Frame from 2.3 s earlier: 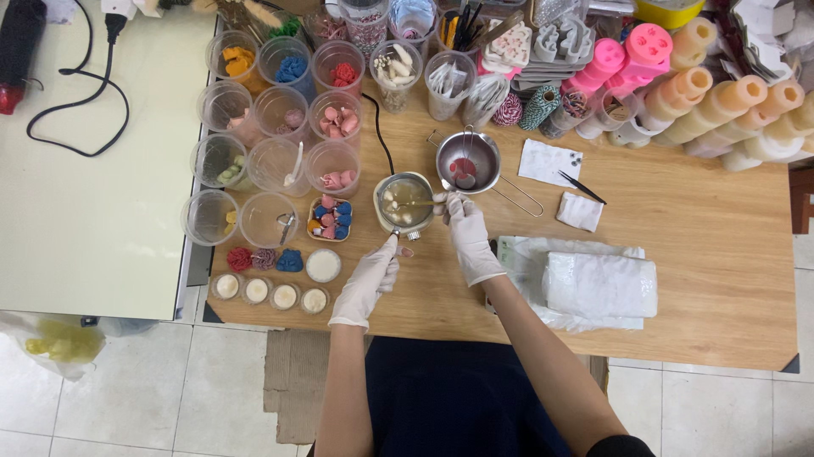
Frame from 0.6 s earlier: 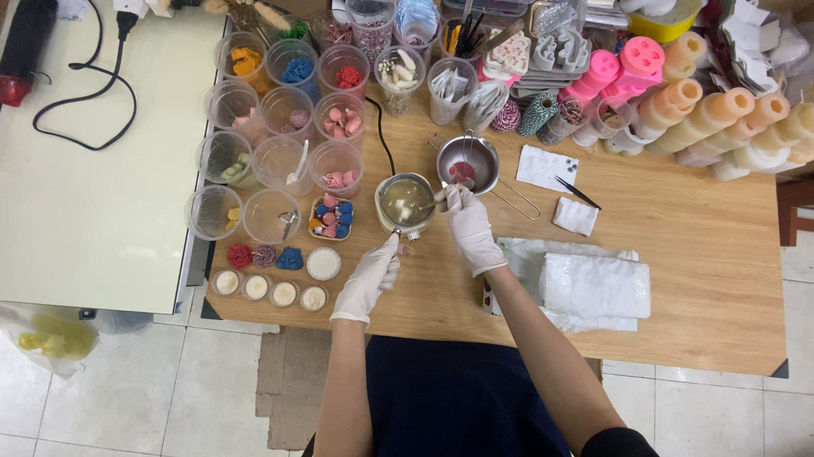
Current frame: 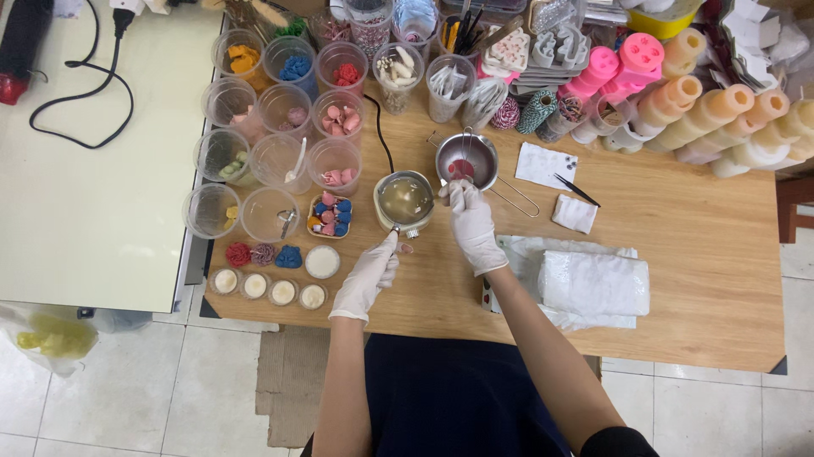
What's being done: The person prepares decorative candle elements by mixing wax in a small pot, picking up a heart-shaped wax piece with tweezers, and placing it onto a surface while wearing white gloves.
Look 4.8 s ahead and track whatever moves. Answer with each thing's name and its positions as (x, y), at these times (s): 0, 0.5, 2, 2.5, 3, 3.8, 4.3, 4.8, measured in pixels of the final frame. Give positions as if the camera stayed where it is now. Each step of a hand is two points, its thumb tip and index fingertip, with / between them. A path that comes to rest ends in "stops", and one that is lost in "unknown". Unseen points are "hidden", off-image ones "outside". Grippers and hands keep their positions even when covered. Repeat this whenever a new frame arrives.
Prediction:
right hand: (453, 185)/(443, 194) (457, 186)/(443, 193) (441, 187)/(431, 194) (438, 186)/(429, 192) (440, 183)/(433, 187) (443, 181)/(436, 189) (433, 187)/(426, 191) (443, 184)/(437, 184)

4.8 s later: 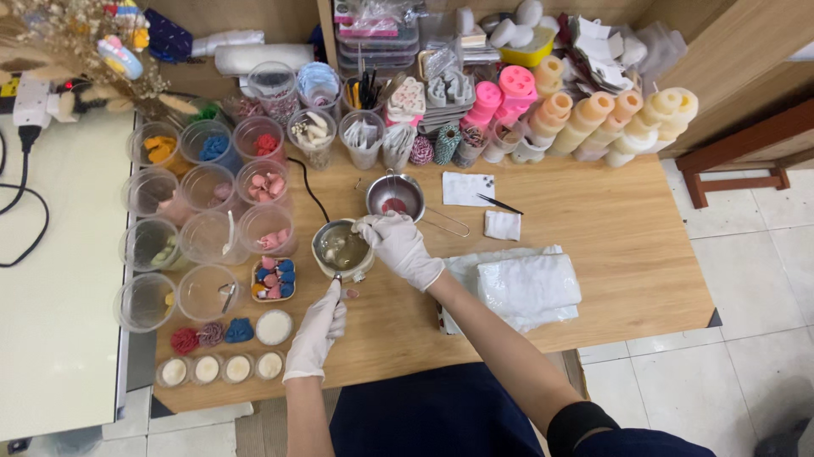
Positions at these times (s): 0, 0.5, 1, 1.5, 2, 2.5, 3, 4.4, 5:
gold stirring spoon: (350, 236) (362, 234) (357, 234) (369, 239) (364, 237) (370, 238) (365, 245) (364, 247) (364, 238)
right hand: (366, 230)/(361, 231) (375, 230)/(372, 229) (371, 232)/(367, 234) (378, 232)/(374, 236) (375, 234)/(369, 238) (378, 234)/(371, 241) (376, 236)/(369, 243) (383, 238)/(375, 246) (384, 241)/(380, 244)

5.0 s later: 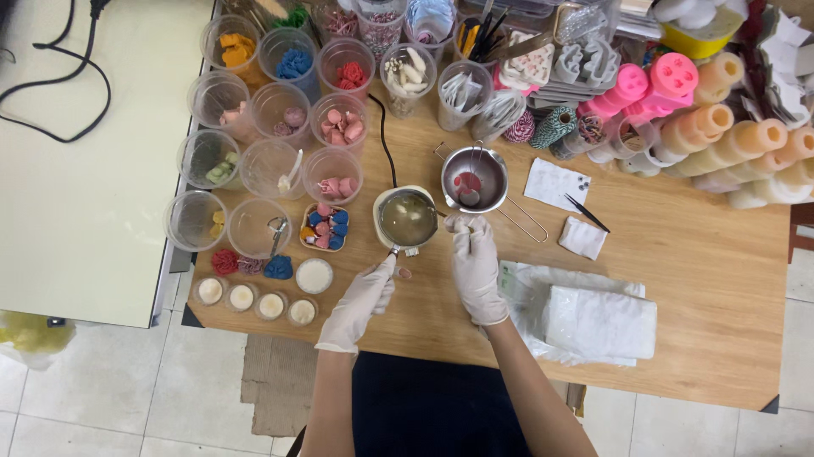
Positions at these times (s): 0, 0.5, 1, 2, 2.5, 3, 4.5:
gold stirring spoon: (440, 215) (437, 231) (434, 226) (441, 230) (436, 236) (439, 231) (438, 240)
right hand: (463, 225)/(456, 226) (458, 229)/(447, 234) (465, 229)/(455, 232) (464, 231)/(455, 237) (459, 235)/(450, 241) (467, 234)/(457, 238) (460, 239)/(450, 246)

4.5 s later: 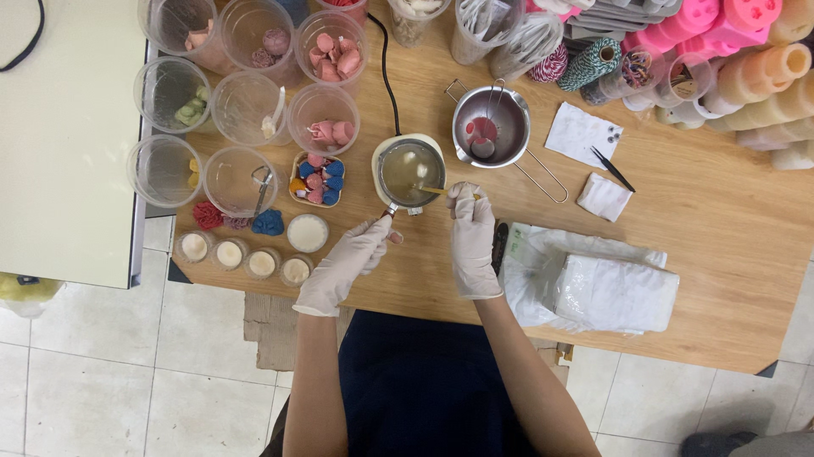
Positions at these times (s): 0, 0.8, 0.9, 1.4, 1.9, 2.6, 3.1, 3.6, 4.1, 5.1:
small steel pot with wooden handle: (411, 173) (412, 172) (412, 172) (411, 168) (412, 168) (411, 168) (412, 167) (411, 167) (416, 152) (416, 152)
left hand: (387, 217)/(397, 242) (387, 218)/(396, 241) (387, 218)/(396, 242) (386, 215)/(397, 238) (386, 215)/(398, 237) (384, 214)/(396, 229) (384, 211)/(396, 228) (383, 213)/(395, 228) (373, 215)/(351, 208) (455, 199)/(463, 199)
right hand: (464, 190)/(452, 197) (464, 201)/(455, 208) (464, 203)/(455, 210) (467, 209)/(458, 215) (476, 202)/(465, 210) (480, 202)/(471, 209) (469, 193)/(467, 196) (482, 191)/(470, 199) (492, 195)/(477, 198) (467, 215)/(460, 205)

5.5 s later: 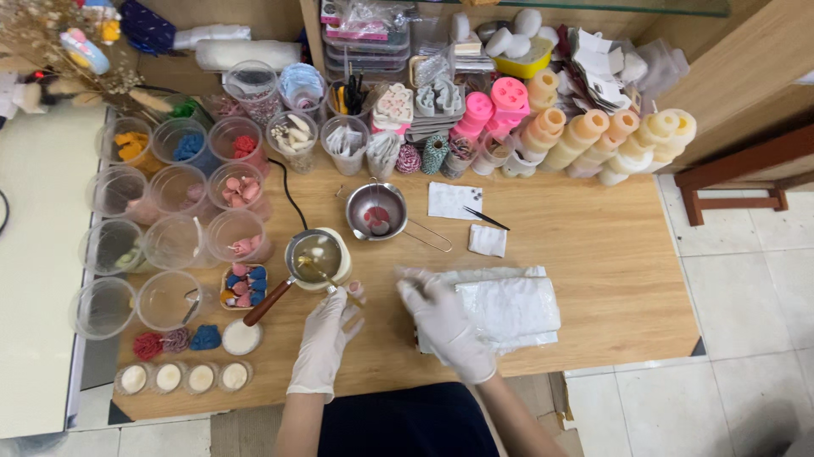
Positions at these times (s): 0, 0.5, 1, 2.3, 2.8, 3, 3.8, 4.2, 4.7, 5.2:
gold stirring spoon: (324, 278) (328, 282) (313, 286) (309, 282) (309, 285) (310, 285) (310, 285) (309, 284) (309, 283) (316, 286)
black tweezers: (487, 218) (480, 220) (464, 193) (302, 258) (336, 247) (334, 244) (332, 240) (333, 239) (336, 235) (341, 237)
left hand: (340, 291)/(350, 290) (333, 291)/(347, 289) (322, 292)/(337, 293) (326, 298)/(341, 297) stops
right hand: (406, 286)/(403, 271) (486, 228)/(492, 224) (468, 205)/(472, 198) (314, 260)/(307, 254) (343, 248)/(343, 245) (344, 247)/(344, 244) (342, 245)/(343, 242) (342, 244)/(345, 241) (344, 240)/(347, 232) (350, 241)/(351, 235)

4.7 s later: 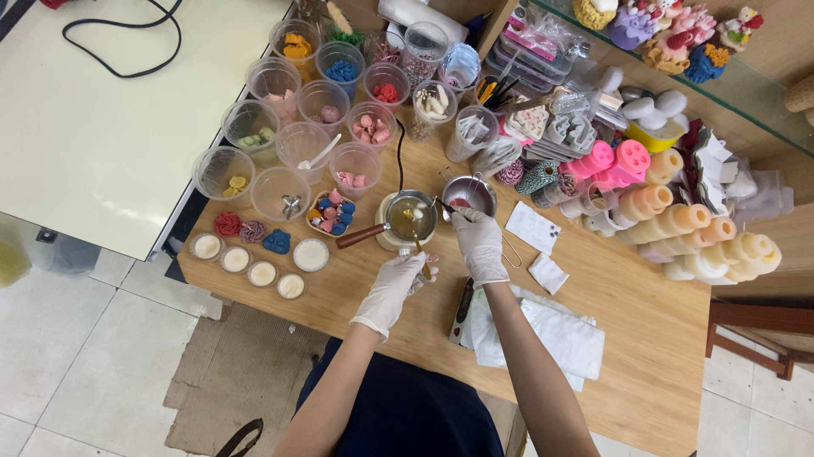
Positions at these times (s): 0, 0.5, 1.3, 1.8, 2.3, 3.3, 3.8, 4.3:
black tweezers: (448, 208) (446, 212) (584, 242) (570, 241) (570, 240) (559, 241) stops
small metal wick tab: (435, 198) (434, 201) (571, 228) (558, 229) (559, 229) hidden hidden hidden
right hand: (455, 214)/(456, 210) (454, 218)/(454, 214) (588, 251)/(589, 245) (571, 246)/(571, 243) (572, 246)/(570, 241) (558, 244)/(558, 238) stops

